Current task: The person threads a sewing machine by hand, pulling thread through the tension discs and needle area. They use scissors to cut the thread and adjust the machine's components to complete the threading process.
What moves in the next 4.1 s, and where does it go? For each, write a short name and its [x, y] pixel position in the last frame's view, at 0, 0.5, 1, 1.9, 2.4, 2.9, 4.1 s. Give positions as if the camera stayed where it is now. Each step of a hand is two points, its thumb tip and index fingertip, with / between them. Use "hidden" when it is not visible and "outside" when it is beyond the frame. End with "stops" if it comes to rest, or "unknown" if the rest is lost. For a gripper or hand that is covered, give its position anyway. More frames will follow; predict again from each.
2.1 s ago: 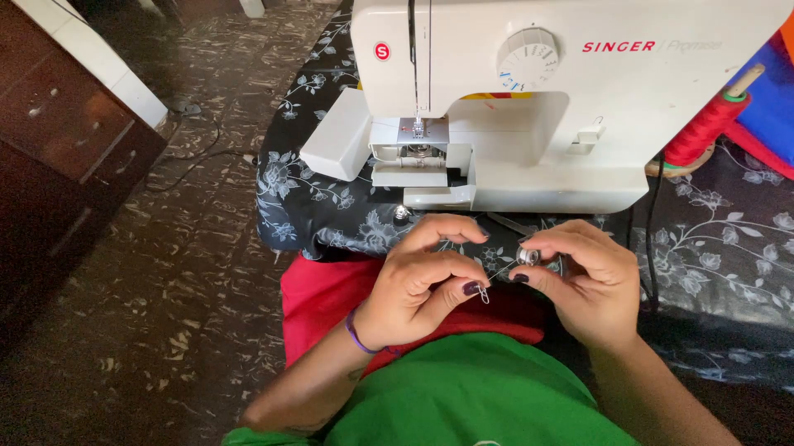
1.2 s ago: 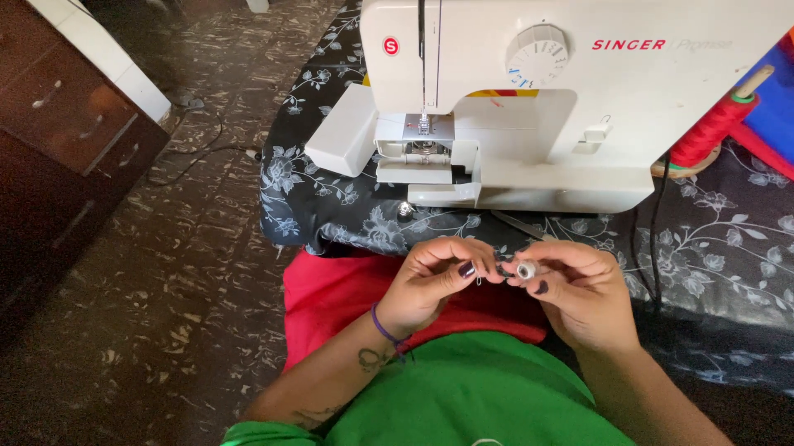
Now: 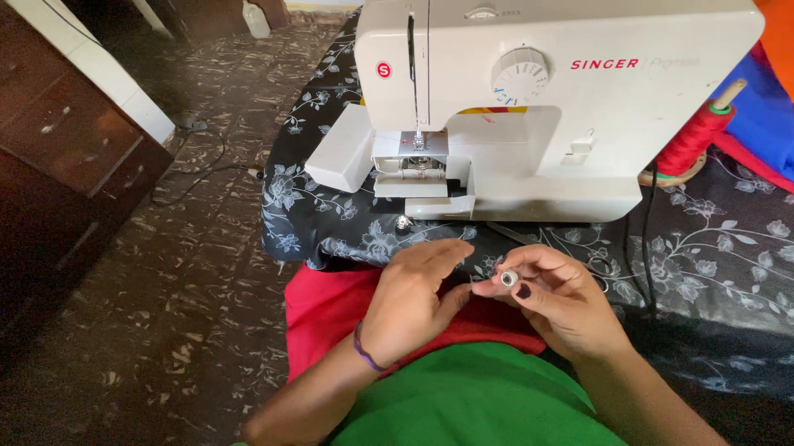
small clear bobbin: [509, 279] [479, 291] [471, 290] [427, 249] [457, 265] [485, 227] [501, 216]
white thread strand: [473, 280] [479, 289] [485, 299] [587, 267] hidden hidden hidden
left hand: [467, 289]/[471, 249] [493, 298]/[494, 286] [474, 294]/[481, 285] [430, 254]/[429, 239] [460, 261]/[464, 254] [442, 229]/[450, 190] [406, 205]/[401, 205]
right hand: [520, 289]/[505, 267] [487, 303]/[484, 277] [514, 298]/[491, 307] [684, 224]/[654, 218] [522, 274]/[513, 242] [479, 242]/[474, 214] [507, 228]/[498, 200]

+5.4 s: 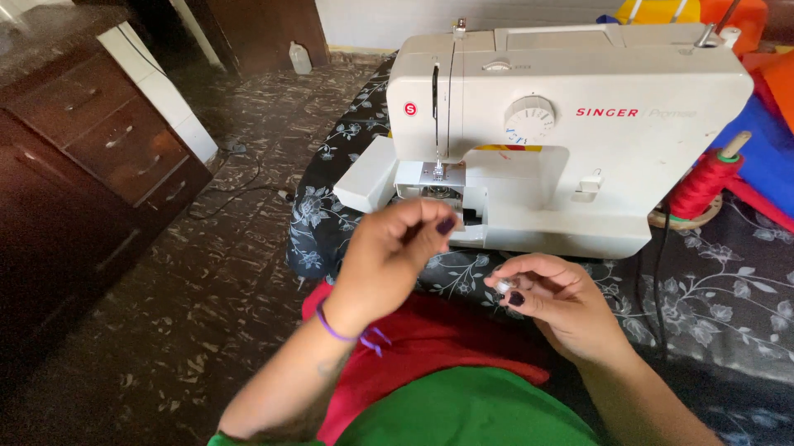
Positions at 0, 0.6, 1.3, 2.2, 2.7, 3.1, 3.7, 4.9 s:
small clear bobbin: [504, 286] [460, 319] [465, 314] [466, 308] [471, 309] [479, 296] [482, 295] [477, 321]
red thread strand: [464, 173] hidden hidden [465, 319] [460, 292] [470, 311] [474, 312] hidden
left hand: [445, 224]/[460, 220] [440, 321]/[454, 312] [440, 328]/[460, 336] [450, 299]/[456, 297] [446, 293]/[445, 286] [454, 316]/[454, 332] [455, 327]/[452, 341] [449, 309]/[464, 308]
right hand: [504, 295]/[498, 275] [469, 328]/[459, 308] [474, 321]/[479, 310] [480, 318]/[486, 311] [477, 320]/[466, 299] [480, 314]/[479, 283] [487, 311]/[486, 281] [472, 336]/[479, 311]

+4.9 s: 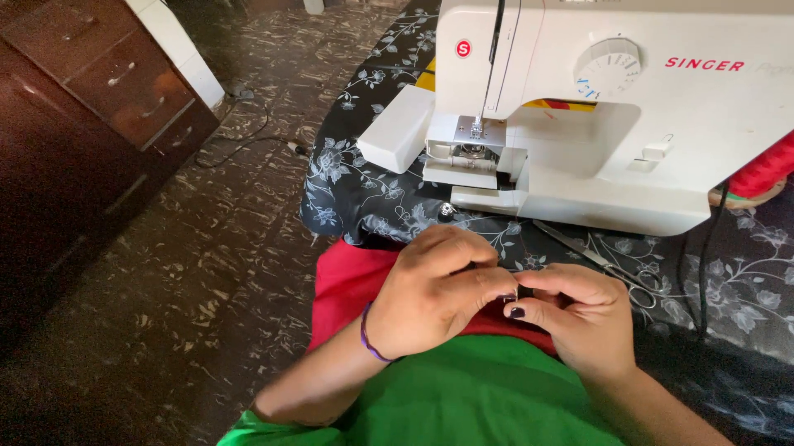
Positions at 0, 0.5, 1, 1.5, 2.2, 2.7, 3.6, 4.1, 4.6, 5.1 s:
small clear bobbin: [514, 292] [511, 291] [509, 290] [504, 279] [507, 272] [501, 272] [553, 207] outside outside outside
red thread strand: hidden hidden [525, 282] [509, 291] [512, 274] [512, 269] [568, 151] [697, 183] [775, 44] outside
left hand: [501, 282]/[516, 282] [506, 291]/[519, 280] [500, 298]/[510, 273] [498, 285]/[504, 261] [502, 283]/[505, 256] [489, 280]/[501, 255] [533, 218]/[544, 188] [728, 142]/[746, 85] outside outside
right hand: [507, 308]/[517, 282] [506, 303]/[515, 278] [541, 273]/[532, 241] [527, 307]/[531, 297] [518, 284]/[529, 275] [526, 279]/[538, 281] [541, 259]/[536, 251] [779, 160]/[776, 93] outside outside

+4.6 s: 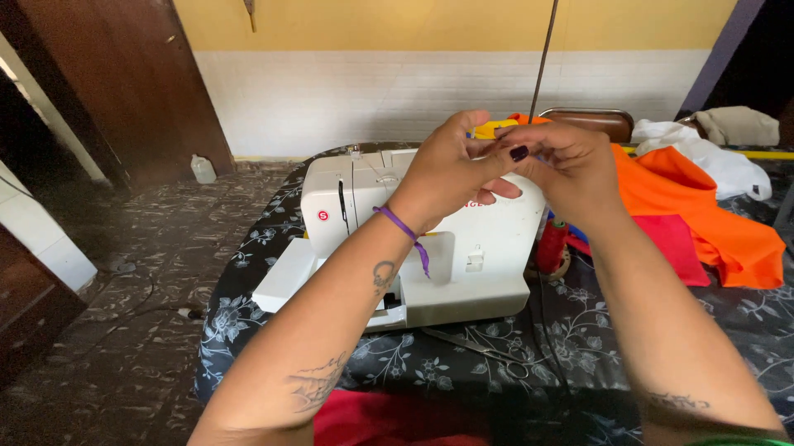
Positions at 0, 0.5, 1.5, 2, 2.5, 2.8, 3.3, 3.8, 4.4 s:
small clear bobbin: [501, 183] [514, 145] [514, 155] [516, 155] [520, 155] stops
red thread strand: [482, 198] [498, 147] [493, 156] [493, 156] [496, 161] [498, 158] [495, 162] [498, 158] [501, 157]
left hand: [519, 156]/[488, 125] [477, 151]/[481, 152] [469, 160]/[474, 160] [470, 163]/[473, 162] [463, 164]/[458, 177] [472, 160]/[475, 161] [470, 162]/[474, 164] [468, 153]/[470, 163] [470, 151]/[473, 164]
right hand: [502, 156]/[503, 136] [508, 141]/[513, 133] [510, 159]/[507, 140] [513, 146]/[508, 145] [535, 143]/[513, 144] [581, 164]/[567, 164] [595, 282]/[589, 289] [585, 321]/[583, 333] [569, 325]/[570, 338]

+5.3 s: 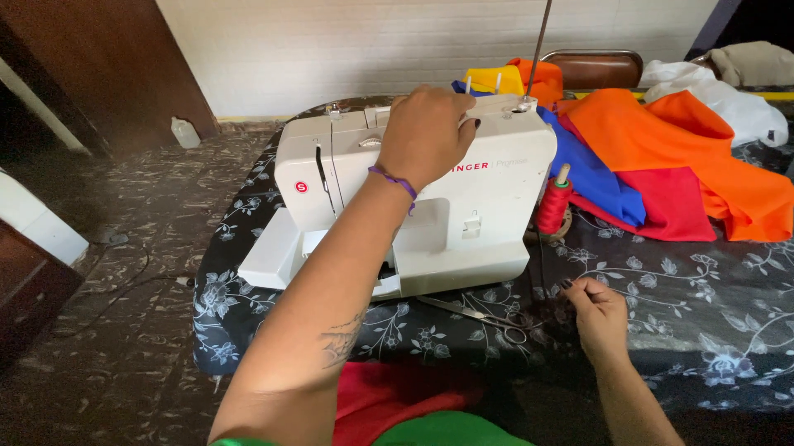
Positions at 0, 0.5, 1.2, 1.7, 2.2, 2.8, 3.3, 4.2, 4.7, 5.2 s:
left hand: [466, 122]/[458, 128] [465, 123]/[462, 126] [468, 124]/[466, 109] [459, 120]/[477, 104] [457, 338]/[470, 341] [358, 385]/[367, 376] [353, 394]/[358, 387] [359, 370]/[364, 361] [303, 280]/[277, 249] [321, 276]/[299, 249]
right hand: [568, 288]/[568, 300] [569, 287]/[568, 300] [569, 286]/[569, 303] [570, 286]/[569, 302] [570, 290]/[570, 303] [569, 290]/[569, 302] [568, 290]/[568, 303] [564, 276]/[563, 288] [516, 229]/[542, 200] [502, 246]/[537, 207]

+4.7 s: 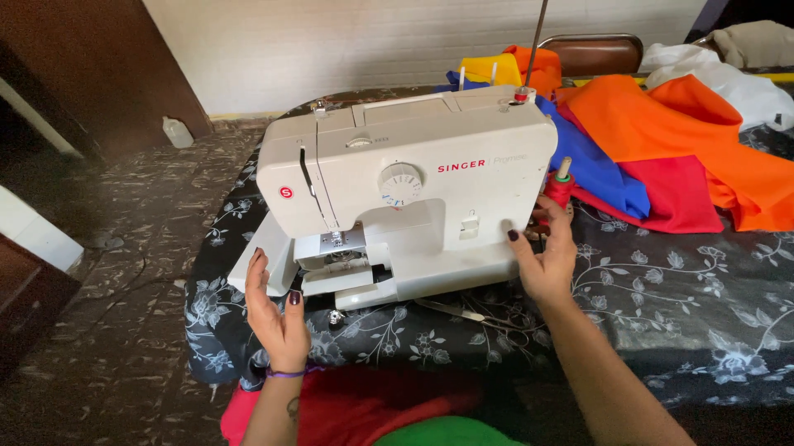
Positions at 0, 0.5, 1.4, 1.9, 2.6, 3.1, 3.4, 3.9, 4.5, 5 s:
left hand: [290, 292]/[261, 259] [309, 286]/[286, 257] [305, 288]/[286, 260] [304, 289]/[287, 262] [304, 288]/[289, 265] [304, 287]/[291, 265] stops
right hand: [513, 230]/[540, 198] [499, 247]/[535, 205] stops

